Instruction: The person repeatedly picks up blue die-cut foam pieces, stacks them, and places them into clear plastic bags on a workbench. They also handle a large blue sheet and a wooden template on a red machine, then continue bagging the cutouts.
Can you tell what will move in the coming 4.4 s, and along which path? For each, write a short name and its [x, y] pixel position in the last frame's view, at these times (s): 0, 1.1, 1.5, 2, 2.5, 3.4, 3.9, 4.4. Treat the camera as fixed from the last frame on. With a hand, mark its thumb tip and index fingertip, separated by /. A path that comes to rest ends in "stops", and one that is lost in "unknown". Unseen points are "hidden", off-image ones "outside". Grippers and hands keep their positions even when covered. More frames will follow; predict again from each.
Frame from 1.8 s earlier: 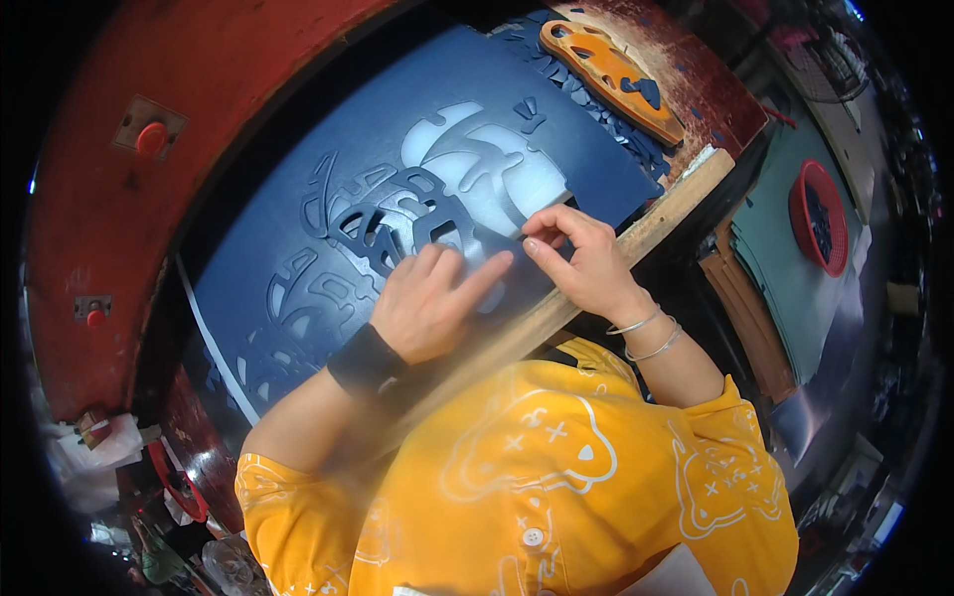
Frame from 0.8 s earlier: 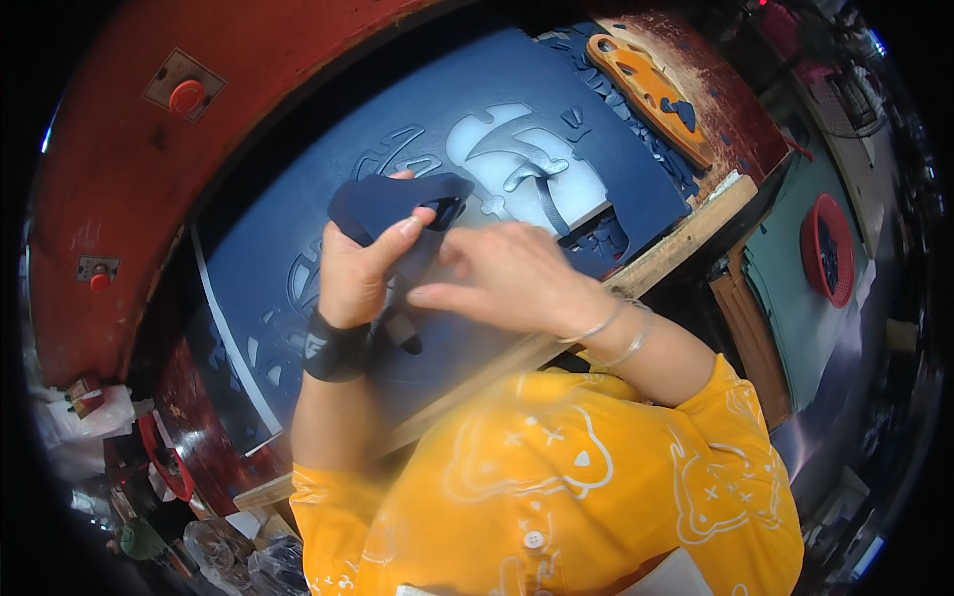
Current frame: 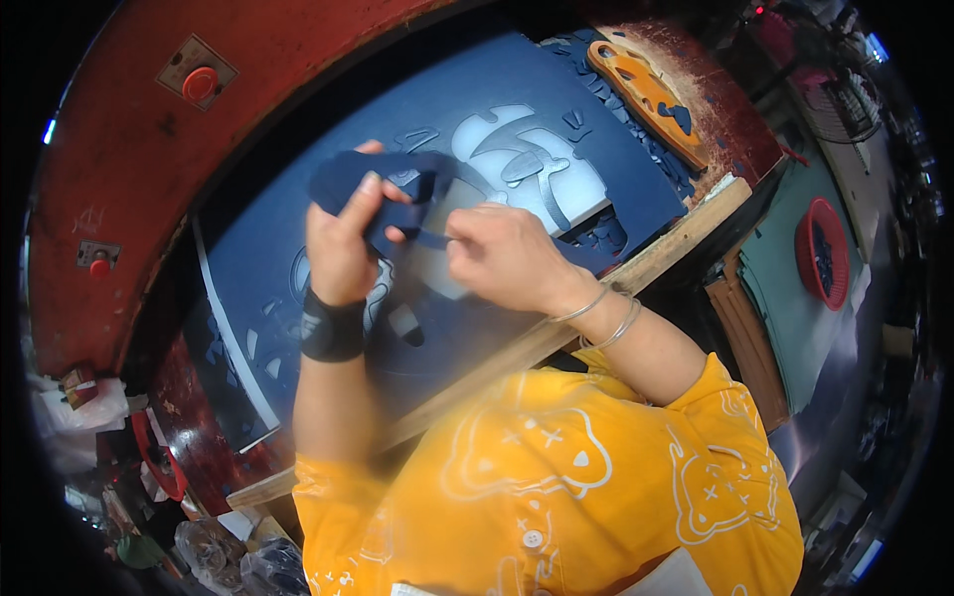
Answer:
stack of blue die-cut foam pieces: [379, 191] [348, 292] [290, 288] [156, 249] [280, 356] [237, 360] [229, 371] [220, 318]
left hand: [378, 185]/[384, 155] [396, 364]/[398, 306] [292, 304]/[279, 257] [88, 276]/[89, 249] [356, 421]/[342, 367] [229, 374]/[223, 340] [218, 375]/[207, 346] [214, 353]/[180, 308]
right hand: [456, 247]/[465, 244] [496, 283]/[515, 284] [338, 338]/[369, 313] [444, 305]/[461, 307] [379, 394]/[386, 400] [269, 372]/[286, 331] [316, 407]/[293, 373] [261, 337]/[268, 315]

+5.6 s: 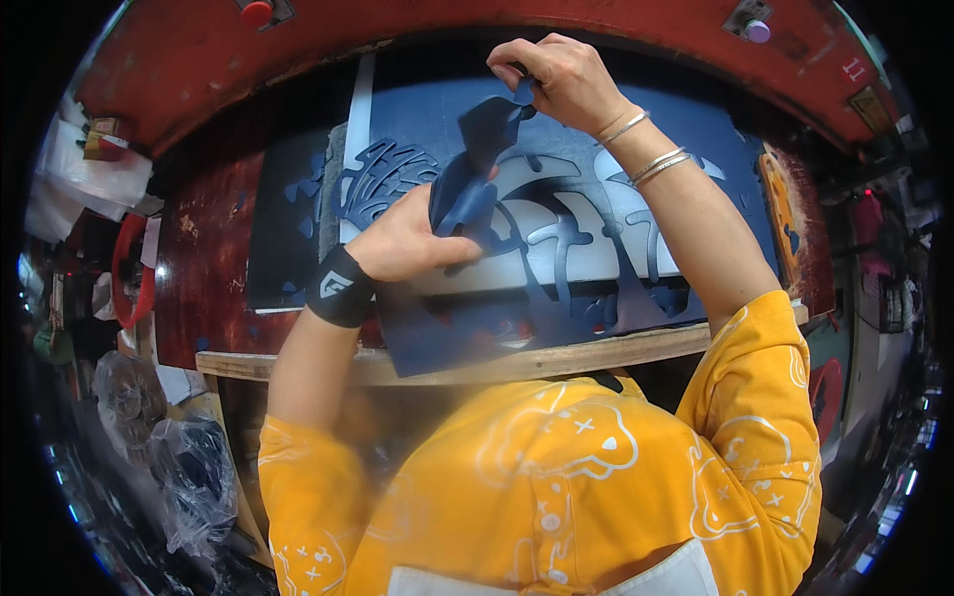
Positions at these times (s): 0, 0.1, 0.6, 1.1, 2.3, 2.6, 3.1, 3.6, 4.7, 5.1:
stack of blue die-cut foam pieces: [465, 179] [465, 157] [432, 140] [435, 108] [174, 180] [194, 276] [251, 272] stops
large blue foam sheet: [566, 176] [566, 176] [566, 176] [566, 176] [566, 176] [566, 176] [563, 180] [565, 182] [546, 189] [591, 226]
left hand: [480, 250]/[487, 180] [474, 233]/[475, 171] [471, 207]/[443, 123] [442, 98]/[426, 49] [136, 132]/[144, 102] [262, 244]/[240, 197] [370, 292]/[349, 255] [358, 302]/[327, 249] [339, 302]/[307, 277] [334, 319]/[307, 282]
right hand: [492, 79]/[491, 66] [496, 84]/[505, 68] [453, 177]/[475, 151] [429, 200]/[453, 186] [503, 332]/[499, 314] [514, 336]/[516, 325] [765, 271]/[772, 257] [759, 262]/[766, 245] [761, 255]/[763, 252] [778, 309]/[773, 299]

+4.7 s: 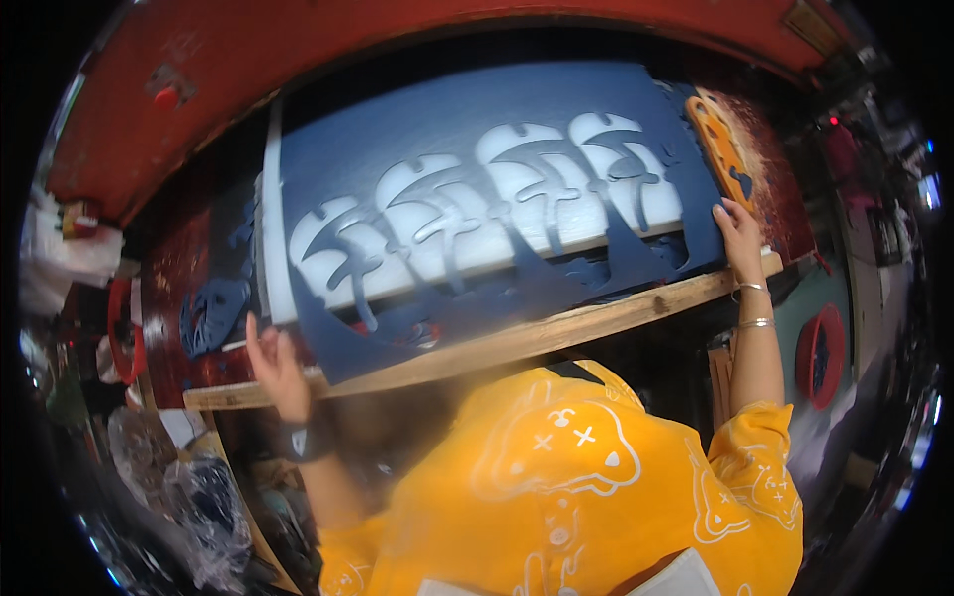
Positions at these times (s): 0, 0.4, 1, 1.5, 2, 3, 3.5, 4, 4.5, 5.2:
large blue foam sheet: [477, 186] [507, 215] [507, 197] stops
orange wooden cutting die template: [721, 152] [721, 152] [726, 158] [758, 175] [793, 229] [350, 187] [328, 177] [332, 189] [348, 194] [327, 194]
left hand: [284, 329]/[256, 311] [272, 344]/[250, 316] [318, 306]/[303, 274] [490, 338]/[490, 310] [722, 274]/[705, 256] [323, 290]/[316, 271] [328, 292]/[321, 271] [284, 213]/[276, 183] [293, 153]/[299, 138] [268, 196]/[257, 173]
right hand: [711, 206]/[715, 203] [737, 261]/[731, 252] [723, 216]/[742, 188] [771, 177]/[742, 158] [810, 275]/[770, 210] [363, 245]/[363, 170] [334, 229]/[323, 179] [410, 241]/[416, 186] [394, 285]/[393, 218] [390, 271]/[394, 202]

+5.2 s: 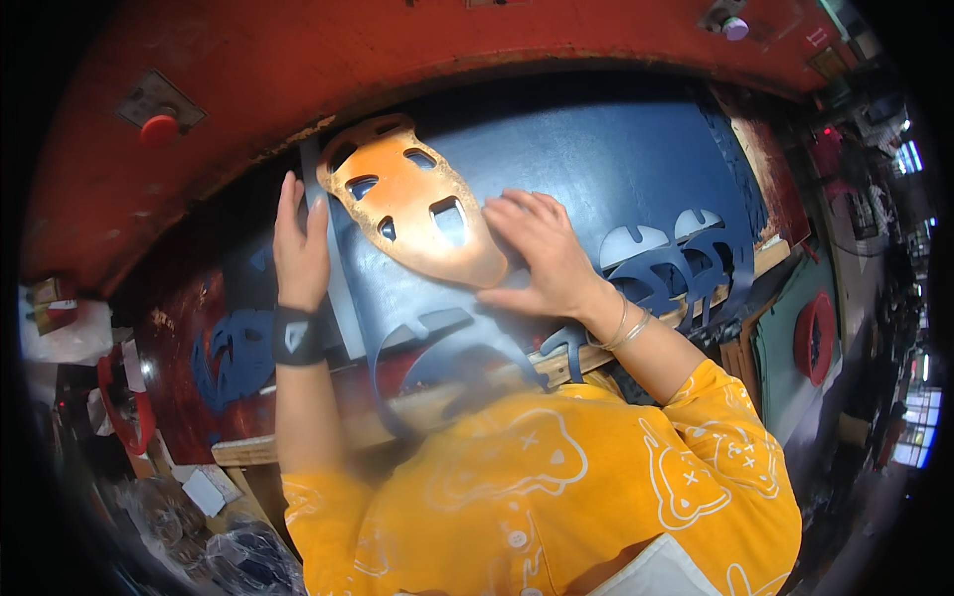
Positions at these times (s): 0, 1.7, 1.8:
large blue foam sheet: [544, 216] [549, 260] [549, 269]
orange wooden cutting die template: [411, 201] [458, 300] [458, 300]
red sliding press table with wooden edge: [514, 380] [511, 304] [512, 314]
left hand: [314, 205]/[292, 177] [493, 377]/[476, 367] [498, 390]/[482, 378]
right hand: [489, 285]/[495, 211] [631, 357]/[630, 327] [634, 363]/[634, 335]

